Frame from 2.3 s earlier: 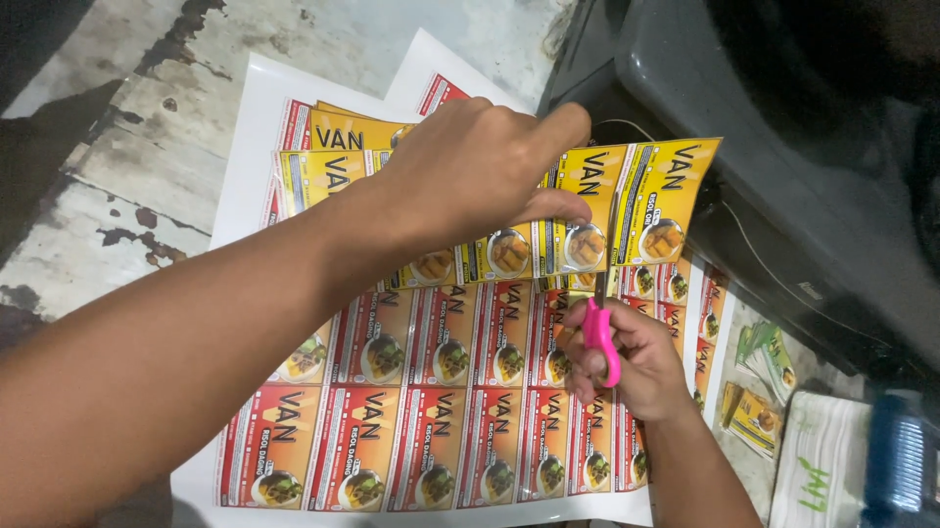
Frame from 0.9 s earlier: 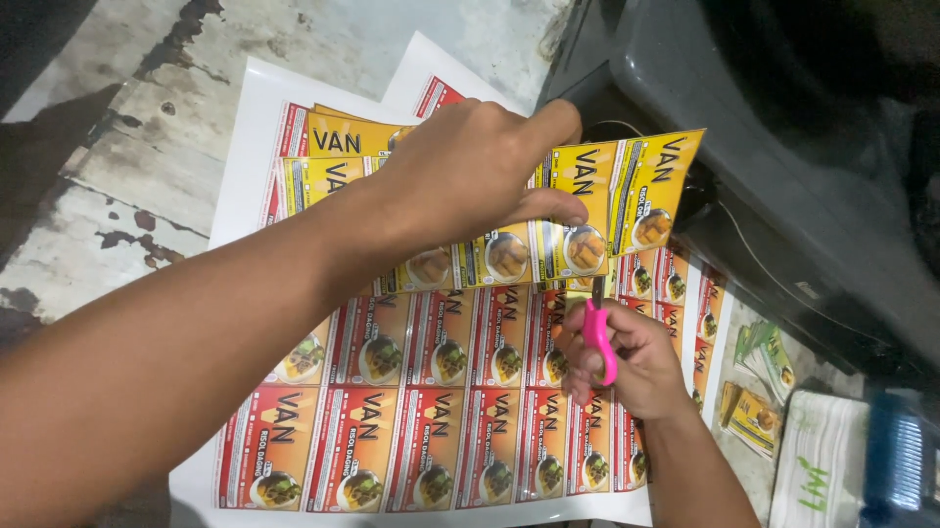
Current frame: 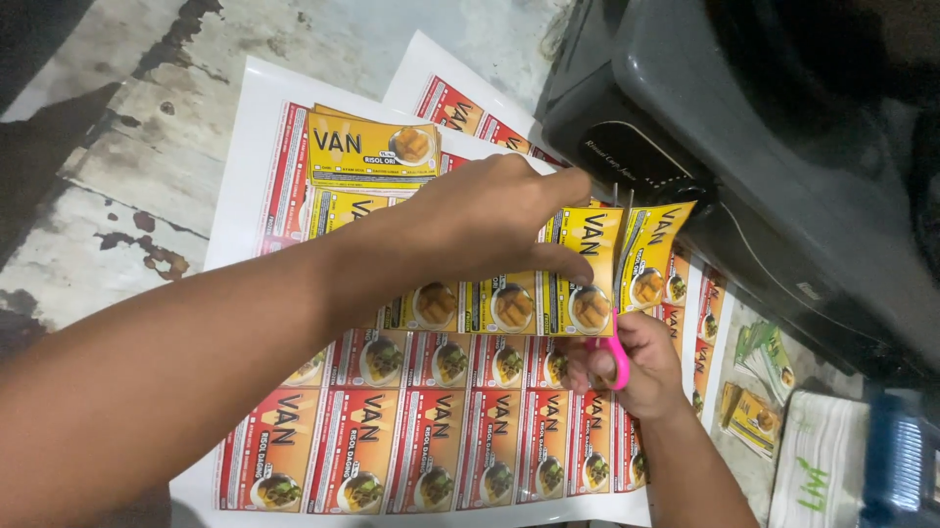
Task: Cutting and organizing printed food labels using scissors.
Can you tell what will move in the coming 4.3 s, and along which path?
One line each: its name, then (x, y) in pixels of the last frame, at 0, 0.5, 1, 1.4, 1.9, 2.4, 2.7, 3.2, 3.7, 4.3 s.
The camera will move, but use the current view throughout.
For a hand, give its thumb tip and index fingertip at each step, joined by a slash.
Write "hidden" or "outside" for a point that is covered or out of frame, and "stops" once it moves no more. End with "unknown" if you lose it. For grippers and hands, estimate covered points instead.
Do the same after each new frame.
pink-handled scissors: (613, 320) (610, 319) (608, 319) (656, 301) (708, 293) (663, 304) (622, 315) (614, 315) stops
yellow label strip: (507, 279) (504, 279) (504, 278) (502, 268) (531, 260) (548, 199) (551, 201) (550, 231) stops
left hand: (587, 282)/(557, 213) (589, 278)/(560, 211) (588, 278)/(555, 212) (580, 278)/(547, 207) (551, 252)/(537, 195) (575, 194)/(539, 146) (571, 214)/(545, 139) (579, 239)/(547, 165) stops
right hand: (600, 364)/(577, 336) (582, 356)/(579, 346) (577, 352)/(586, 354) (638, 379)/(601, 304) (638, 301)/(669, 282) (642, 376)/(612, 321) (615, 372)/(596, 351) (608, 385)/(576, 348) (605, 383)/(578, 347) (594, 375)/(578, 348)

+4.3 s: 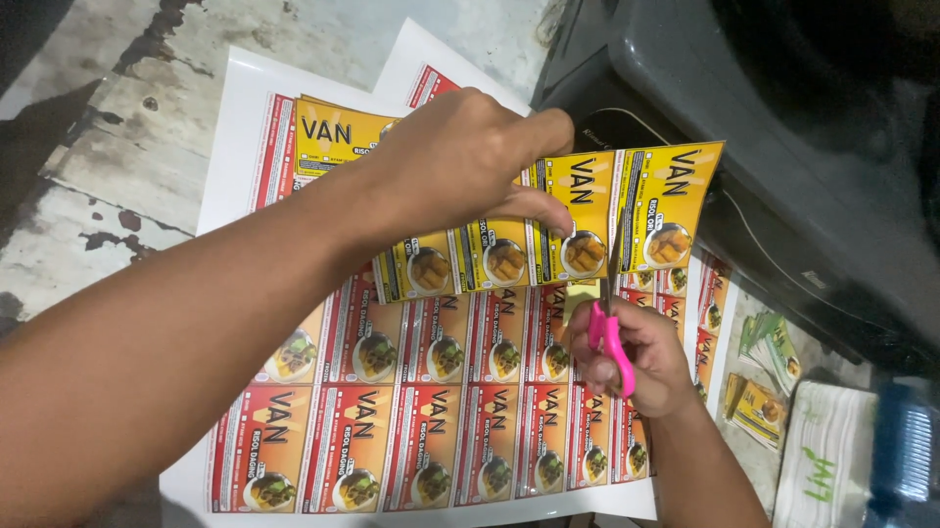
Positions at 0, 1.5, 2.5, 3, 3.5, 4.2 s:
yellow label strip: (540, 224) (531, 222) (536, 261) (532, 260) (526, 259) (525, 270)
left hand: (569, 230)/(536, 157) (562, 232)/(532, 153) (572, 276)/(534, 208) (569, 273)/(534, 204) (566, 273)/(540, 203) (568, 282)/(531, 210)
right hand: (591, 369)/(574, 342) (581, 346)/(571, 341) (591, 357)/(579, 345) (587, 348)/(571, 333) stops

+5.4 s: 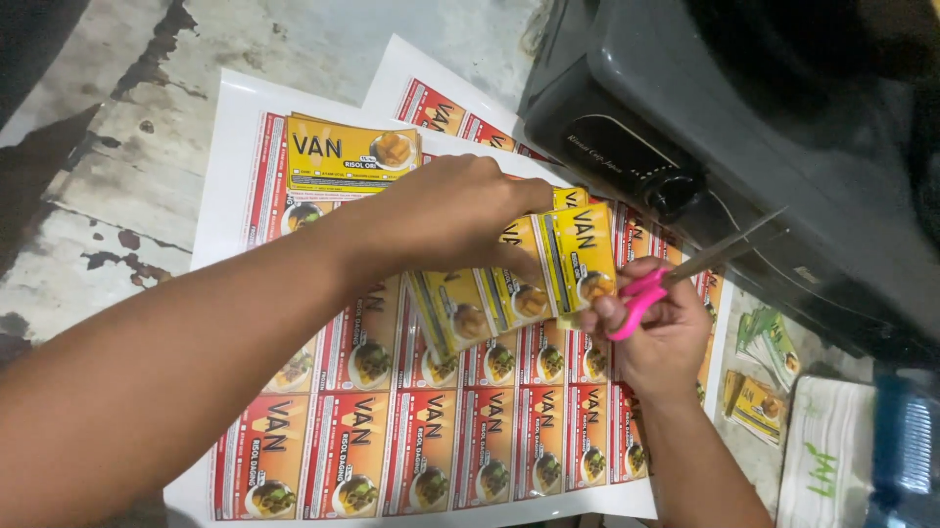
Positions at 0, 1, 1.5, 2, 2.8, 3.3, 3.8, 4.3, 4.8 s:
pink-handled scissors: (662, 282) (623, 294) (629, 279) (628, 280) (627, 280) (626, 277) (623, 275) stops
yellow label strip: (511, 279) (654, 130) (651, 178) (652, 177) (658, 179) (655, 174) (655, 172) (652, 173) (647, 172)
left hand: (525, 274)/(535, 213) (562, 150)/(552, 168) (563, 187)/(558, 202) (567, 193)/(552, 204) (569, 195)/(545, 211) (568, 196)/(549, 208) (569, 194)/(548, 205) (568, 194)/(550, 203) (565, 190)/(559, 201)
right hand: (598, 305)/(621, 277) (608, 296)/(587, 301) (607, 345)/(580, 292) (604, 343)/(578, 293) (606, 346)/(579, 295) (596, 331)/(582, 298) (584, 322)/(583, 304) stops

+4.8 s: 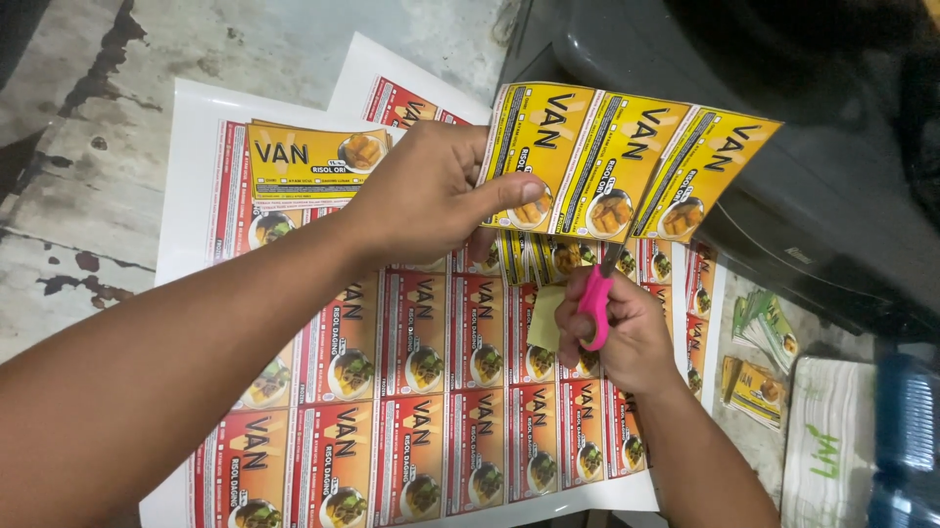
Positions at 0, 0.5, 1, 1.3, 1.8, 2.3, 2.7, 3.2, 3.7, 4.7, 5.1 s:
pink-handled scissors: (604, 273) (607, 275) (613, 283) (613, 291) (611, 291) (609, 290) (609, 289) (609, 288) (609, 290) (577, 293) (575, 294)
yellow label strip: (621, 164) (629, 165) (623, 201) (621, 210) (615, 214) (614, 213) (612, 213) (609, 213) (573, 210) (609, 200) (605, 201)
left hand: (538, 188)/(534, 198) (542, 188)/(531, 210) (546, 217)/(532, 244) (546, 224)/(540, 239) (542, 232)/(531, 250) (541, 232)/(535, 246) (542, 232)/(530, 256) (538, 233)/(531, 251) (539, 231)/(537, 243) (562, 230)/(556, 243) (559, 230)/(537, 247)
right hand: (568, 316)/(571, 305) (568, 313)/(570, 308) (591, 325)/(574, 291) (594, 329)/(578, 302) (590, 320)/(573, 295) (577, 311)/(566, 288) (569, 311)/(574, 304) (570, 313)/(577, 311) (566, 315)/(580, 317) (571, 373)/(535, 326) (568, 371)/(533, 330)

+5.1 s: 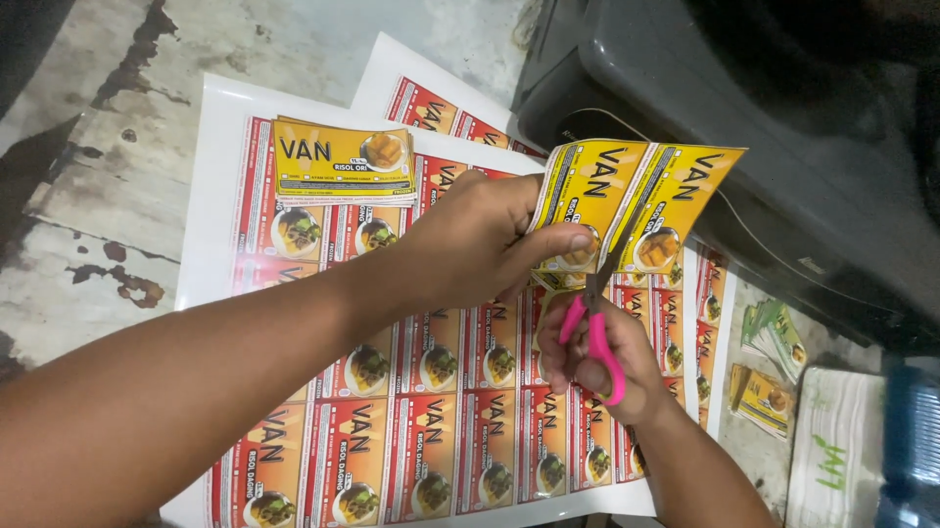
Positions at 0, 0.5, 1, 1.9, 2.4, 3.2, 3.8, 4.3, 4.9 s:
yellow label strip: (629, 207) (630, 207) (630, 207) (617, 199) (613, 195) (612, 195) (576, 260) stops
left hand: (581, 234)/(557, 250) (581, 234)/(561, 250) (584, 235)/(571, 248) (577, 229)/(570, 237) (576, 226)/(570, 244) (578, 228)/(565, 243) (587, 290)/(559, 302) (582, 291)/(555, 308) (572, 292)/(552, 308)
right hand: (586, 374)/(549, 332) (583, 370)/(547, 329) (579, 368)/(548, 333) (551, 357)/(548, 334) (548, 354)/(547, 333) (546, 352)/(550, 338) (584, 366)/(559, 325) (577, 361)/(558, 326) (568, 355)/(556, 322)

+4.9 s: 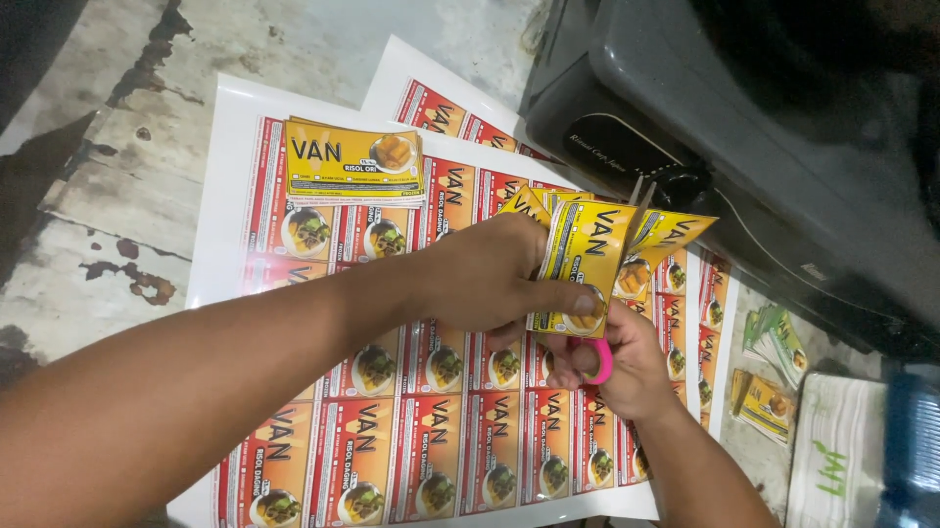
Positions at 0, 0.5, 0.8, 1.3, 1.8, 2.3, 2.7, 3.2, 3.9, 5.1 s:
pink-handled scissors: (605, 308) (606, 308) (605, 311) (829, 361) (896, 469) outside outside stops
yellow label strip: (579, 264) (579, 264) (579, 264) (558, 212) (583, 262) (560, 254) (540, 248) (555, 290) (515, 294) (543, 322)
yellow label with pale backing: hidden hidden hidden (571, 328) (571, 328) (571, 328) (562, 333) (556, 358) (596, 359) (619, 273)
yellow VAN label: hidden hidden hidden (545, 269) (545, 269) (545, 269) (532, 269) (545, 302) (514, 299) (543, 316)
yellow VAN label: (532, 205) (532, 205) (532, 205) (532, 205) (532, 205) (518, 221) (502, 218) (498, 246) (471, 247) (485, 255)
left hand: (581, 296)/(560, 312) (596, 297)/(574, 309) (583, 290)/(563, 302) (572, 245)/(565, 104) (634, 303)/(569, 273) (528, 287)/(583, 228) (503, 282)/(530, 244) (518, 306)/(566, 273) (481, 318)/(510, 265) (495, 336)/(539, 293)
right hand: (574, 359)/(562, 326) (567, 352)/(564, 321) (569, 350)/(563, 316) (682, 358)/(664, 321) (702, 376)/(704, 373) (710, 366)/(707, 338) (596, 341)/(620, 279) (587, 376)/(601, 300) (606, 436)/(629, 329) (646, 310)/(650, 267)

